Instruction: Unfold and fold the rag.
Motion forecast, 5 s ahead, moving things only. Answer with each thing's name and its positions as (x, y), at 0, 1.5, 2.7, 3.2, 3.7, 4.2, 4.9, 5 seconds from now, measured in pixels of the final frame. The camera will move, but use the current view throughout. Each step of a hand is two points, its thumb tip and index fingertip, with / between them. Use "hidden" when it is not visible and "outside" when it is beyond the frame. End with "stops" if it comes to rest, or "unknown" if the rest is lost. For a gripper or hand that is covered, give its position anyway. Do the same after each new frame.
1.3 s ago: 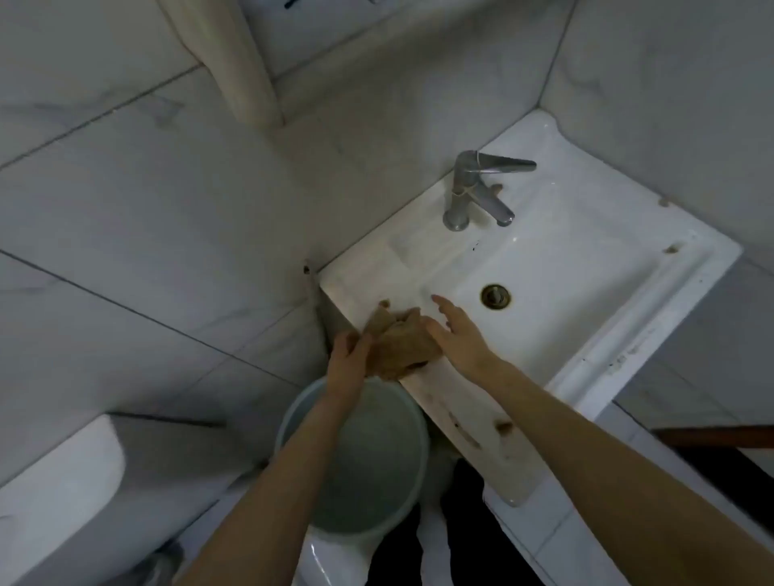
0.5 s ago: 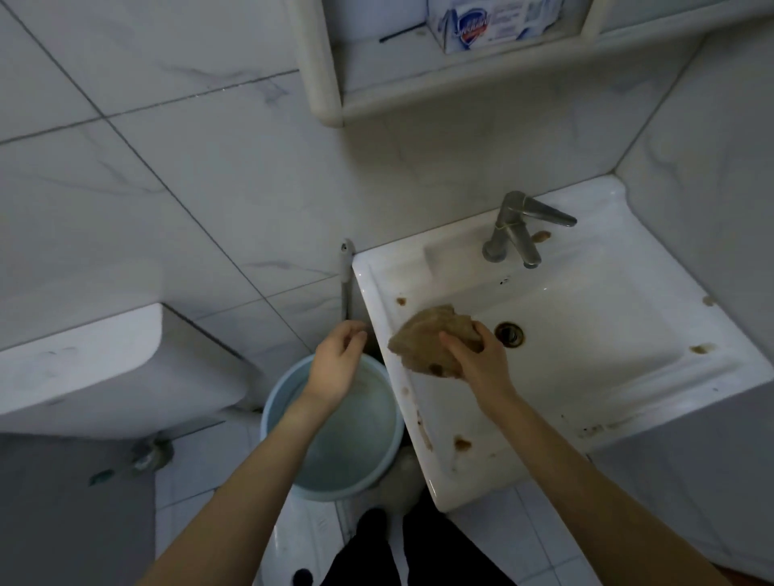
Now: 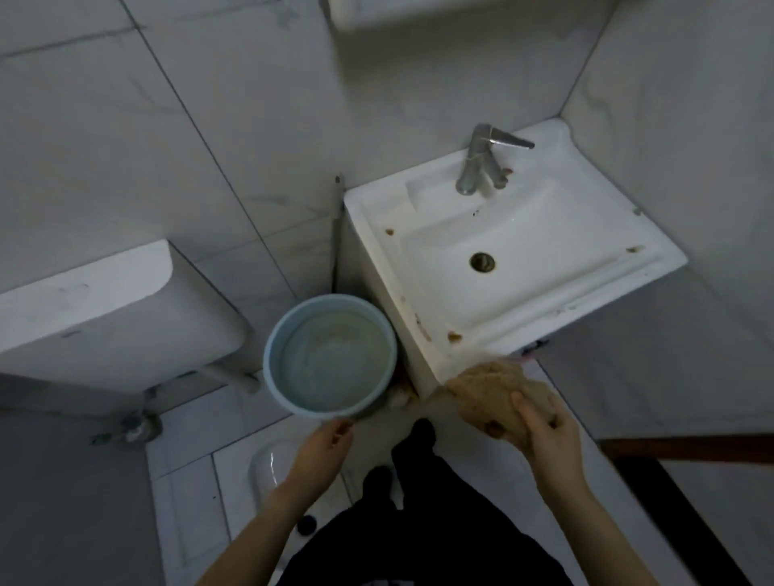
brown rag: (498, 401) (742, 458) (536, 210) (495, 268) (502, 260) (497, 286) (506, 275) (504, 272)
left hand: (351, 432)/(357, 427) (570, 454)/(581, 461) (483, 240)/(479, 240) (482, 270)/(468, 272) (487, 263)/(482, 266) (476, 273)/(464, 264) (487, 262)/(483, 268) (493, 258)/(484, 268)
right hand: (517, 395)/(514, 385) (753, 448)/(749, 438) (539, 198)/(537, 198) (500, 260)/(501, 257) (513, 242)/(520, 241) (511, 254)/(507, 251) (514, 265)/(514, 261) (519, 268)/(513, 268)

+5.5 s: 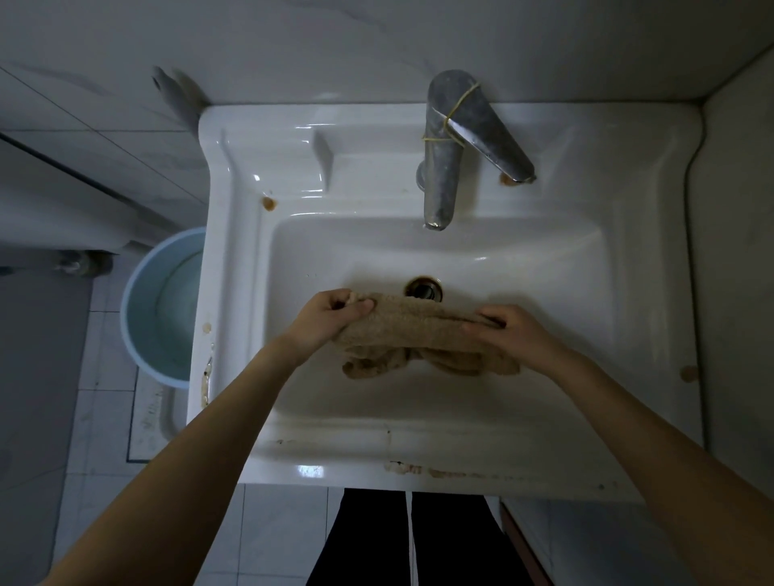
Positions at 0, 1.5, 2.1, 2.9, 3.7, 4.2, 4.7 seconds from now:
brown rag: (417, 331) (435, 300) (430, 301) (486, 302) (443, 311) (458, 303) (446, 298)
left hand: (374, 301)/(367, 315) (367, 270)/(353, 249) (382, 304)/(368, 298) (449, 292)/(445, 287) (429, 312)/(421, 298) (469, 317)/(468, 298) (366, 344)/(371, 303)
right hand: (460, 328)/(479, 340) (496, 279)/(498, 262) (477, 308)/(477, 277) (525, 293)/(521, 263) (467, 325)/(474, 294) (500, 313)/(498, 290) (427, 306)/(478, 292)

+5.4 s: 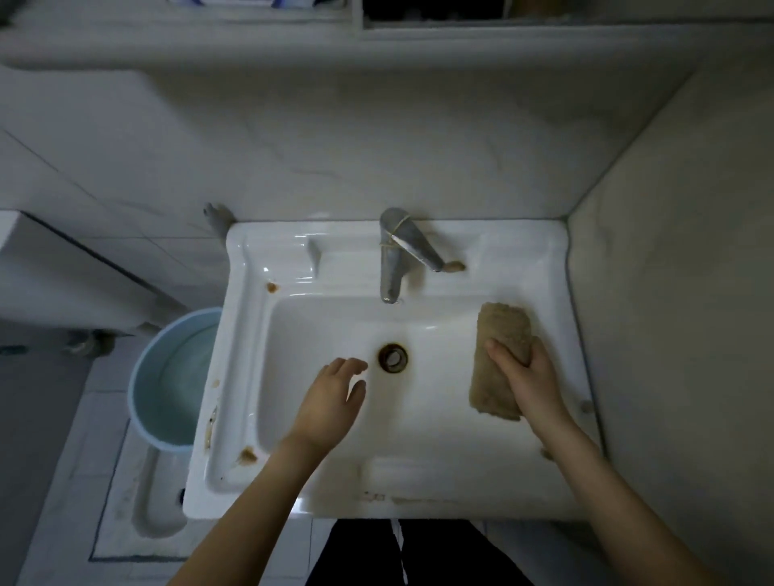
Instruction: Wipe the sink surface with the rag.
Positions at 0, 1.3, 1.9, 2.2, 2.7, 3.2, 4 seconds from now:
brown rag: (499, 360) (575, 428) (566, 411) (562, 388) (545, 409) (518, 295) (519, 278)
left hand: (360, 380)/(366, 366) (505, 465)/(506, 447) (503, 463)/(505, 444) (505, 463)/(506, 444) (502, 463)/(502, 444) (501, 459)/(503, 442) (499, 455)/(506, 443)
right hand: (489, 341)/(498, 332) (576, 433)/(585, 426) (560, 419)/(589, 400) (566, 398)/(570, 380) (543, 423)/(547, 396) (525, 308)/(519, 294) (526, 295)/(531, 279)

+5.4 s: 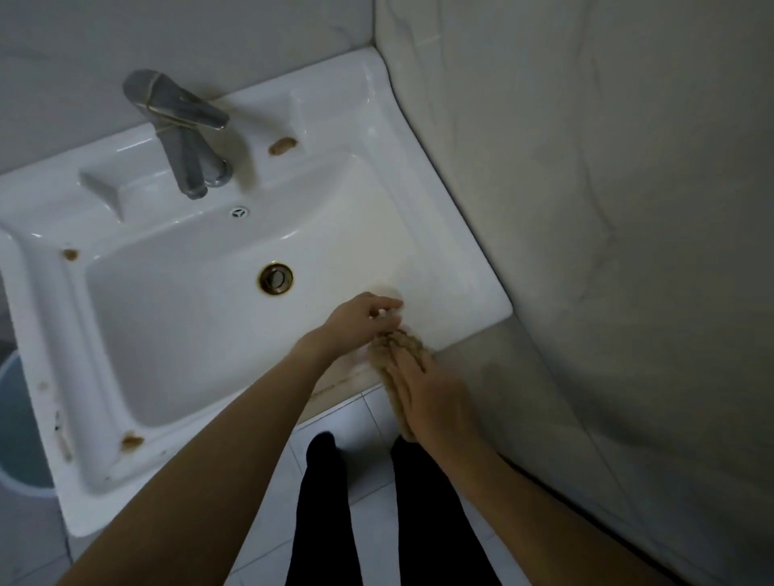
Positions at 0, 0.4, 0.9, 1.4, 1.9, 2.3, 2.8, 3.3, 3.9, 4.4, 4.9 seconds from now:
brown rag: (394, 372) (402, 363) (382, 364) (374, 352) (370, 346) (375, 354) (410, 344) (340, 370) (341, 368) (329, 367) (231, 423)
left hand: (400, 315)/(402, 303) (397, 319)/(403, 307) (384, 321)/(398, 308) (278, 335)/(291, 329) (230, 469)/(224, 399) (231, 466)/(223, 398) (232, 464)/(223, 398) (231, 463)/(222, 397) (227, 466)/(220, 398) (228, 463)/(219, 394) (125, 451)/(101, 391)
right hand: (390, 362)/(392, 343) (404, 344)/(413, 319) (383, 344)/(391, 332) (367, 342)/(384, 349) (367, 336)/(387, 349) (370, 331)/(393, 345) (400, 318)/(422, 327) (328, 350)/(352, 361) (338, 342)/(358, 369) (324, 341)/(343, 369) (216, 411)/(250, 403)

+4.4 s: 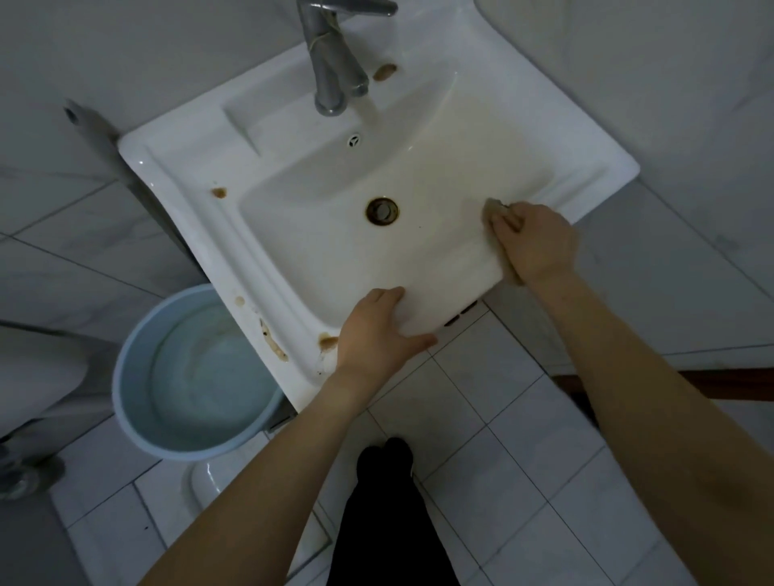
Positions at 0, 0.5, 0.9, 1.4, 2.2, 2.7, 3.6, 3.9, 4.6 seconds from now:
brown rag: (501, 236) (427, 299) (352, 336) (352, 344) (308, 375) (306, 383) (355, 351) (294, 366) (246, 303)
left hand: (438, 331)/(400, 283) (367, 313)/(331, 265) (288, 394)/(271, 356) (293, 390)/(274, 361) (281, 383)/(280, 360) (280, 386)/(280, 360) (282, 384)/(281, 360) (279, 383)/(284, 364) (274, 374)/(284, 362)
right hand: (499, 206)/(512, 236) (419, 283)/(435, 283) (355, 336)/(367, 336) (359, 334)/(368, 332) (320, 348)/(330, 368) (307, 354)/(326, 375) (359, 322)/(371, 339) (299, 338)/(311, 355) (247, 278)/(262, 295)

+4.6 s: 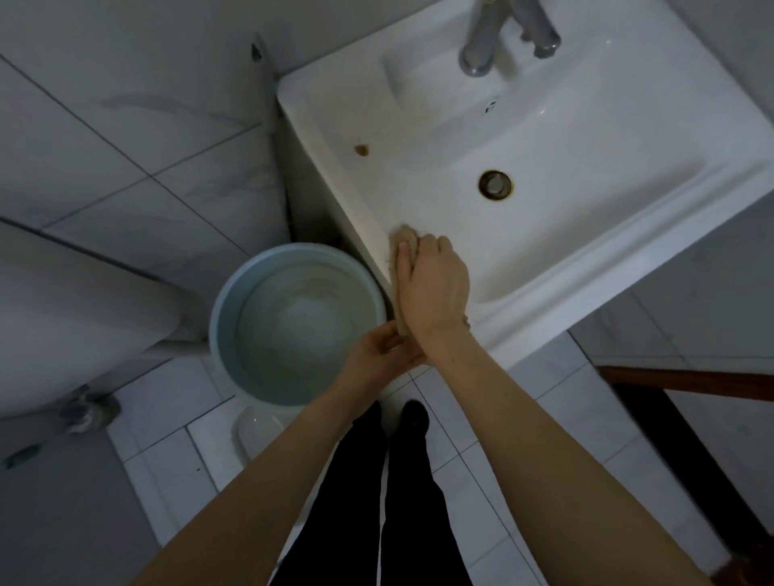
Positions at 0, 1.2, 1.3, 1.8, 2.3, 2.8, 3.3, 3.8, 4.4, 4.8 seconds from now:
brown rag: (402, 268) (381, 234) (390, 254) (368, 215) (374, 230) (332, 174) (378, 237) (384, 246) (344, 221) (382, 162)
left hand: (426, 343)/(426, 330) (436, 351)/(426, 329) (426, 336)/(426, 327) (422, 323)/(432, 328) (419, 329)/(429, 330) (417, 324)/(424, 331) stops
right hand: (410, 244)/(416, 262) (380, 202)/(394, 219) (389, 230)/(404, 242) (367, 184)/(381, 202) (367, 196)/(383, 207) (325, 149)/(344, 149) (366, 210)/(381, 215) (371, 222)/(384, 222) (331, 203)/(342, 195) (363, 119)/(377, 142)

